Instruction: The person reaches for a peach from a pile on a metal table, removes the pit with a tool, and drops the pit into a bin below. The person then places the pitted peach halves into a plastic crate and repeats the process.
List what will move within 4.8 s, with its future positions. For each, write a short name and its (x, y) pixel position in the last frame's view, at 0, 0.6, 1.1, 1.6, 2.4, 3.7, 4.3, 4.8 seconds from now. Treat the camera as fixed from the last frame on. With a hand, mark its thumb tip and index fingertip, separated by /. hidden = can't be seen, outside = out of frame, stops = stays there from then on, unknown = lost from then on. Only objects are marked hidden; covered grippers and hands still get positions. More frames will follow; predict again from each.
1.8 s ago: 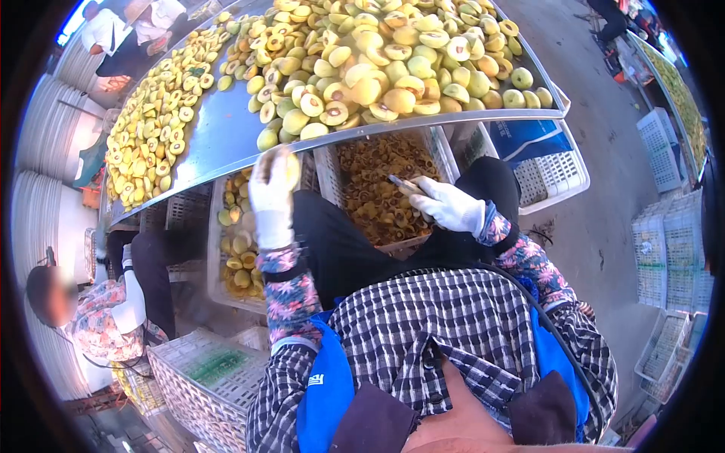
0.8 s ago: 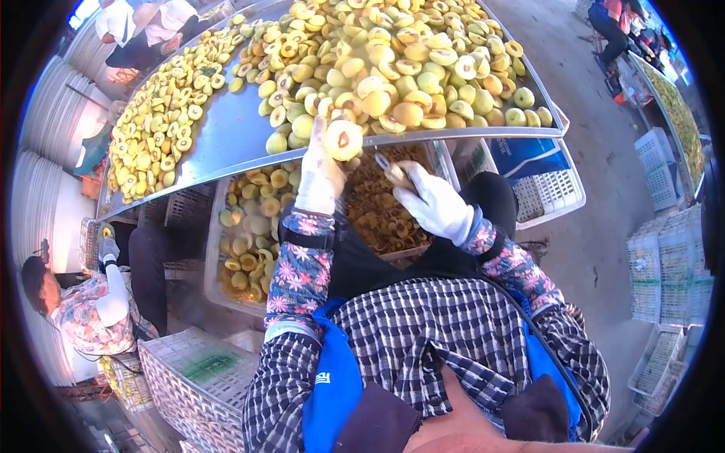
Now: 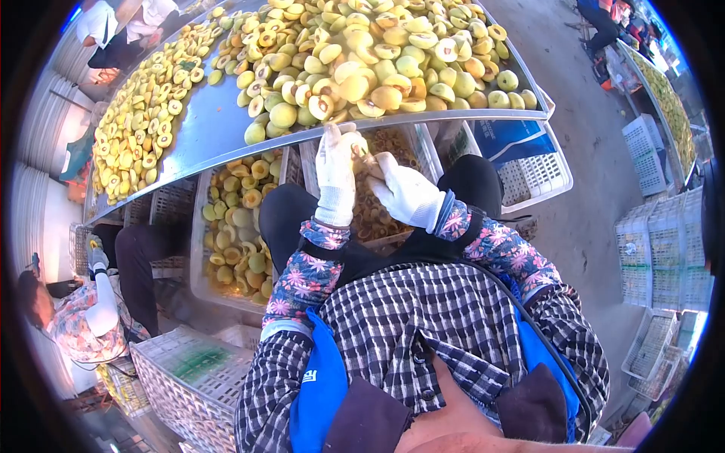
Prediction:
pitting knife: (370, 165) (370, 171) (368, 171) (374, 169) (376, 168) (368, 191) (388, 174) (388, 186)
yellow peach half: (356, 148) (357, 151) (357, 151) (363, 149) (368, 149) (361, 167) (281, 166) hidden
peach pit: hidden hidden hidden hidden hidden hidden (380, 157) (377, 184)
left hand: (333, 130)/(353, 130) (345, 130)/(354, 133) (349, 132)/(356, 136) (351, 130)/(362, 128) (358, 146)/(366, 132) (346, 158)/(356, 146) (266, 159)/(267, 150) (321, 107)/(303, 98)
right hand: (372, 185)/(378, 164) (373, 190)/(381, 173) (369, 191)/(378, 174) (375, 189)/(385, 181) (379, 183)/(380, 185) (378, 201)/(368, 207) (391, 188)/(382, 192) (396, 205)/(391, 183)

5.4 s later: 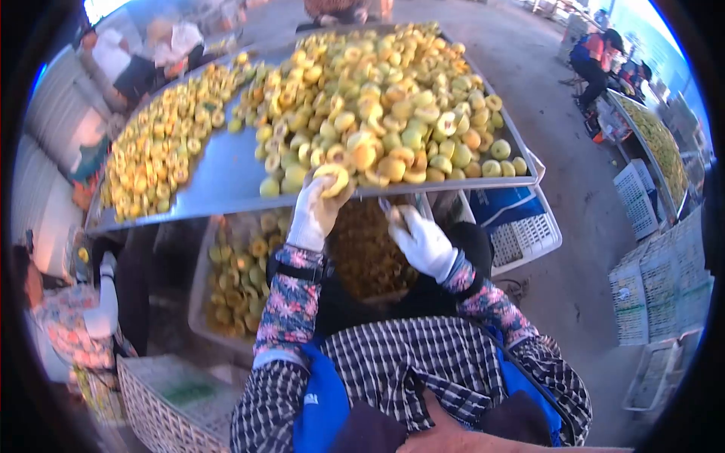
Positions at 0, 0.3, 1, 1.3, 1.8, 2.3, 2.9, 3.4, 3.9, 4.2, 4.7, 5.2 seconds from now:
pitting knife: (392, 213) (373, 200) (366, 219) (372, 225) (391, 249) (386, 257) (356, 206) (362, 218) (372, 229) (366, 233) (368, 238) (375, 235)
yellow peach half: (331, 179) (353, 189) (356, 201) (363, 209) hidden hidden hidden hidden hidden hidden hidden hidden
yellow peach half: hidden hidden hidden hidden hidden (308, 151) (341, 192) (351, 199) (362, 208) (359, 212) stops
left hand: (327, 180)/(327, 164) (325, 174)/(351, 167) (332, 183)/(354, 187) (345, 178)/(367, 190) (282, 197)/(281, 195) (327, 160)/(317, 152) (311, 182)/(332, 172) (336, 186)/(350, 185) (357, 191)/(364, 196) (345, 185)/(359, 191) (342, 193)/(365, 202) (337, 189)/(352, 197)
right hand: (394, 232)/(396, 215) (373, 218)/(380, 198) (368, 236)/(373, 222) (374, 239)/(374, 237) (395, 261)/(389, 255) (394, 272)/(389, 250) (358, 223)/(366, 197) (367, 236)/(368, 217) (370, 242)/(368, 231) (368, 233)/(362, 243) (372, 242)/(366, 247) (389, 232)/(377, 247)

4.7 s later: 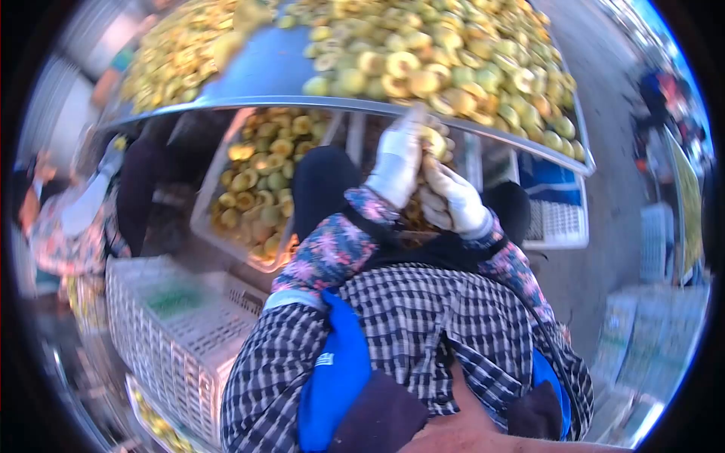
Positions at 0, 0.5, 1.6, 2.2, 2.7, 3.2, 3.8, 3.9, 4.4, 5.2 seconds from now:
pitting knife: (431, 165) (438, 165) (446, 186) (434, 126) (440, 142) (445, 164) (451, 165) (457, 175) (447, 175) (443, 188)
yellow peach half: hidden hidden (396, 81) (425, 105) (430, 124) (449, 142) (449, 145) (431, 140) (383, 136) hidden
peach pit: hidden hidden hidden hidden hidden hidden (448, 152) (453, 160) (437, 163) hidden
left hand: (418, 107)/(437, 126) (410, 102)/(421, 116) (405, 77)/(393, 66) (397, 81)/(417, 85) (422, 111)/(429, 103) (441, 114)/(446, 126) (433, 107)/(446, 119) (415, 103)/(431, 116) (351, 96)/(381, 108) (364, 81)/(353, 47)
right hand: (435, 171)/(425, 175) (456, 167)/(437, 179) (445, 201)/(448, 180) (429, 146)/(443, 131) (436, 164)/(444, 155) (448, 170)/(431, 177) (462, 173)/(447, 192) (467, 180)/(450, 197) (446, 190)/(446, 166) (444, 203)/(444, 175)

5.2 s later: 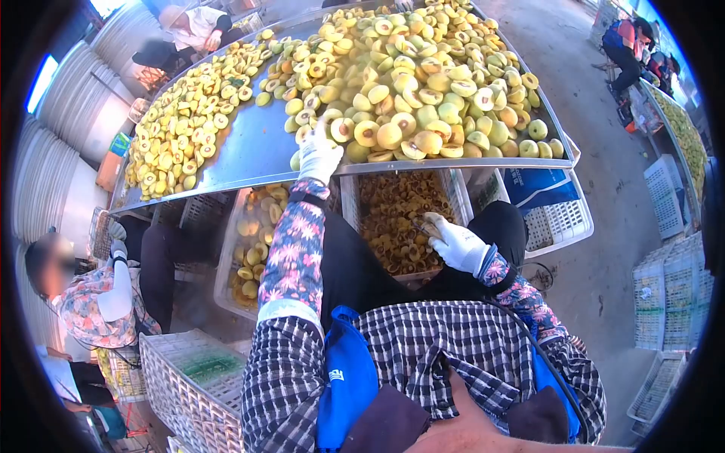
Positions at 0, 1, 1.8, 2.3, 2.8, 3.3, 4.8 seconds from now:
pitting knife: (429, 228) (408, 196) (425, 191) (414, 199) (410, 205) (413, 206) (417, 212)
yellow peach half: (314, 135) (391, 184) (396, 180) (398, 188) (397, 192) (397, 192) (408, 196)
left hand: (339, 147)/(322, 118) (360, 167)/(390, 161) (367, 171)/(394, 153) (369, 160)/(394, 165) (373, 170)/(387, 170) (363, 169)/(381, 170) (398, 178)/(403, 179)
right hand: (433, 242)/(427, 216) (409, 215)/(418, 197) (426, 211)/(432, 194) (413, 216)/(424, 199) (410, 223)/(418, 206) (411, 224)/(420, 203) (418, 222)/(417, 231)

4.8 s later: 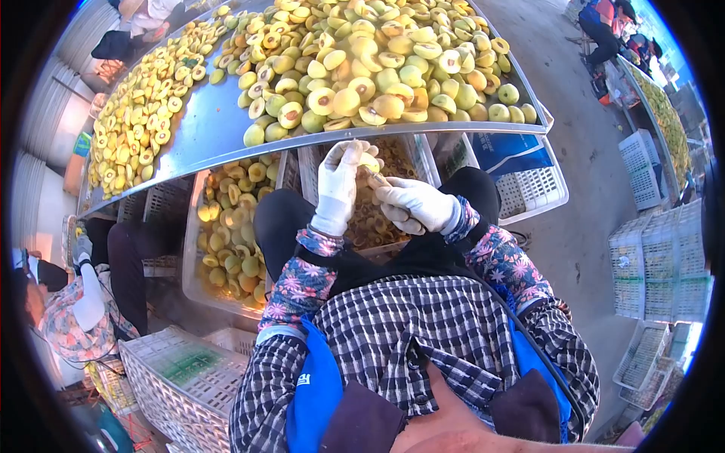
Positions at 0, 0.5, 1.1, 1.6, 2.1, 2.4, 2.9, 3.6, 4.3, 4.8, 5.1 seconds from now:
pitting knife: (377, 181) (381, 184) (378, 187) (379, 188) (386, 181) (383, 176) (377, 175) (394, 204) (348, 123) (350, 123) (354, 130)
yellow peach half: (367, 164) (367, 170) (378, 169) (384, 171) (381, 161) (380, 156) (370, 153) hidden hidden hidden hidden
yellow peach half: (290, 114) (290, 114) (290, 114) (290, 114) (290, 114) (290, 114) (290, 114) (290, 114) (303, 108) (332, 103) (341, 110)
left hand: (355, 145)/(361, 146) (370, 150)/(367, 150) (375, 153)/(377, 155) (379, 152)/(380, 155) (362, 134)/(375, 138) (362, 133)/(375, 138) (339, 127)/(362, 132) (245, 148)/(231, 135) (284, 94)/(292, 83) (295, 89)/(323, 84) (315, 92)/(337, 93)
right hand: (379, 192)/(378, 202) (372, 200)/(376, 191) (372, 199)/(375, 198) (374, 201)/(374, 194) (378, 203)/(384, 188) (381, 191)/(383, 180) (381, 184)/(371, 193) (403, 217)/(394, 196) (352, 148)/(354, 125) (352, 144)/(364, 117) (355, 150)/(360, 127)

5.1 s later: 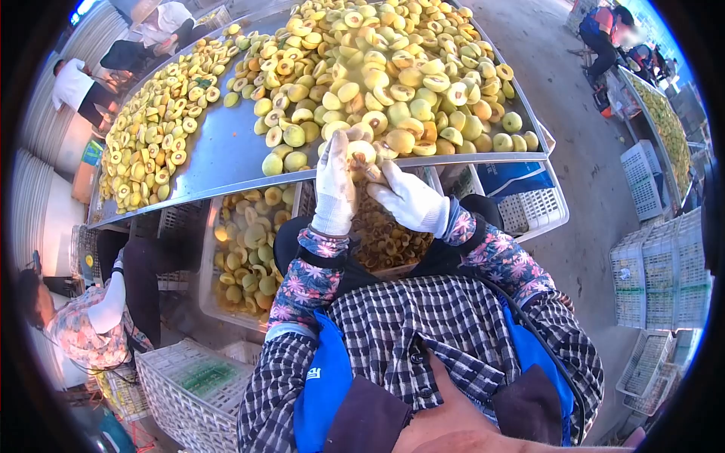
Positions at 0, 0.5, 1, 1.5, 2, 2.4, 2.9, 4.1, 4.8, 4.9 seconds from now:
pitting knife: (372, 171) (371, 183) (373, 187) (403, 238) (401, 220) (373, 166) (367, 169) (396, 230) (363, 168) (362, 168)
yellow peach half: (360, 154) (364, 166) (370, 167) (254, 192) hidden hidden hidden hidden hidden hidden
yellow peach half: (337, 133) (337, 133) (337, 133) (337, 133) (337, 130) (330, 146) (353, 155) hidden hidden hidden
yellow peach half: hidden hidden hidden hidden hidden hidden hidden (328, 135) (345, 158) (347, 157)
left hand: (337, 138)/(356, 136) (346, 142)/(363, 147) (348, 139)/(369, 145) (269, 187)/(262, 186) (343, 135)/(327, 118) (321, 140)/(330, 128) (326, 132)/(346, 133) (341, 148)/(322, 135) (308, 134)/(345, 135) (311, 135)/(349, 136)
right hand: (372, 190)/(377, 167) (371, 197)/(363, 194) (381, 187)/(373, 212) (407, 249)/(402, 231) (411, 243)/(400, 218) (379, 190)/(379, 164) (371, 187)/(376, 167) (398, 242)/(406, 235) (366, 188)/(372, 165) (367, 186)/(372, 165)

